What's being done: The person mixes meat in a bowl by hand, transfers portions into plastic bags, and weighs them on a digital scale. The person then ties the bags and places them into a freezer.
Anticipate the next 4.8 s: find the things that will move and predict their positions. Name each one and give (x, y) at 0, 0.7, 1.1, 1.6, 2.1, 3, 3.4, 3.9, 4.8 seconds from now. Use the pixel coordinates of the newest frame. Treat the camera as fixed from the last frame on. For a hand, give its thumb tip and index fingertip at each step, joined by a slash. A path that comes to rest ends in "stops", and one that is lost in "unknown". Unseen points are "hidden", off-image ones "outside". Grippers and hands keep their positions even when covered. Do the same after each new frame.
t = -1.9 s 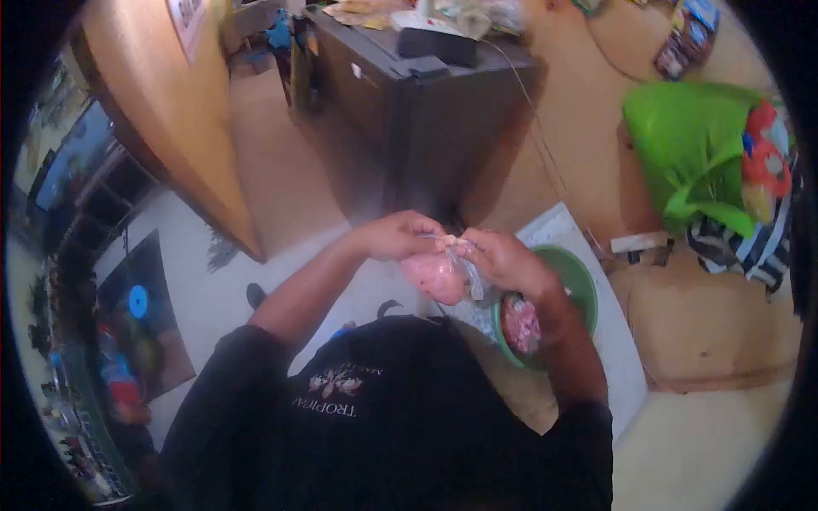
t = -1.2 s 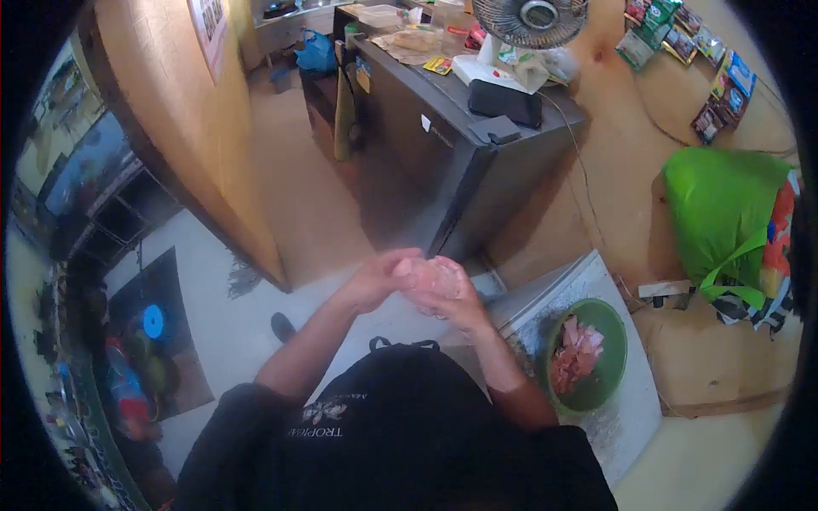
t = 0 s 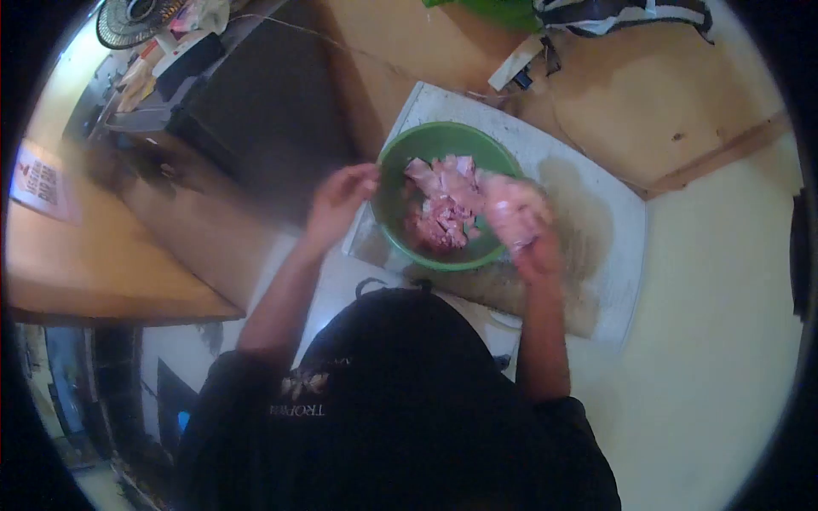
clear plastic bag of meat: (514, 210) (575, 299) (529, 351) (517, 347) (507, 332) (519, 356) (516, 333) (542, 338) (608, 289)
green bowl of meat: (449, 197) (453, 196) (453, 196) (453, 195) (453, 195) (453, 195) (454, 196) (352, 175) (278, 254)
stained white freezer lid: (511, 215) (511, 215) (511, 215) (511, 215) (511, 215) (511, 215) (511, 215) (511, 215) (563, 179)
left hand: (370, 181)/(372, 167) (388, 205)/(385, 197) (391, 203)/(393, 201) (351, 186)/(358, 196) (317, 210)/(315, 205) (438, 191)/(446, 177) (395, 191)/(388, 192) (253, 190)/(260, 178) (230, 302)/(224, 294)
right hand: (520, 209)/(513, 189) (595, 304)/(586, 275) (548, 354)/(539, 331) (534, 344)/(525, 328) (521, 324)/(508, 307) (540, 363)/(528, 340) (532, 338)/(521, 317) (559, 347)/(550, 320) (604, 284)/(606, 280)

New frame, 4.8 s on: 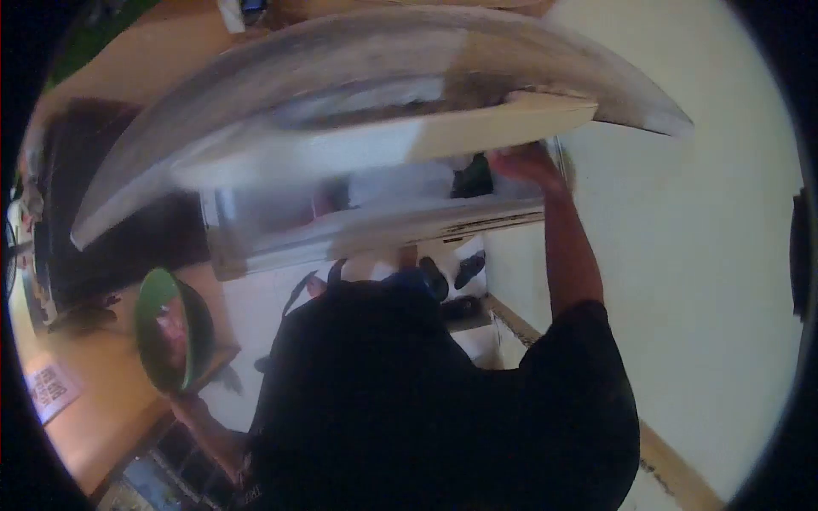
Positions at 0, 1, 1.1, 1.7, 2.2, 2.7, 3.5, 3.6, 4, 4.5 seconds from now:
green bowl of meat: (173, 331) (184, 277) (184, 280) (81, 354) (104, 235) (252, 144) (243, 150) stops
stained white freezer lid: (390, 61) (421, 45) (436, 31) (364, 34) (406, 80) (391, 92) stops
left hand: (175, 385)/(170, 381) (179, 371)/(166, 364) (182, 371)/(170, 367) (109, 429)/(104, 418) (97, 314)/(95, 305) (199, 204)/(197, 192) (271, 368)/(261, 367) (288, 380)/(274, 375) (275, 371)/(279, 370) (275, 362)/(273, 359)
right hand: (498, 158)/(501, 150) (559, 99)/(554, 95) (598, 111)/(587, 104) (504, 122)/(516, 79) (436, 230)/(442, 213) (314, 131)/(313, 100) (283, 126)/(278, 123) (266, 113)/(262, 110) (250, 105)/(243, 100) (279, 143)/(262, 130)

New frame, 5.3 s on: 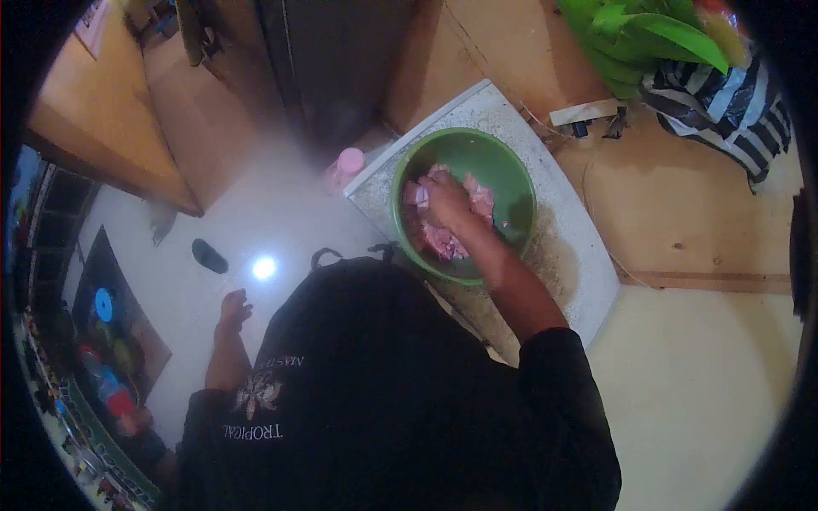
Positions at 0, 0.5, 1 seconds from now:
left hand: (243, 288)/(244, 290) (246, 310)/(247, 310) (243, 289)/(243, 290)
right hand: (424, 201)/(424, 177) (466, 203)/(466, 195) (447, 226)/(435, 194)

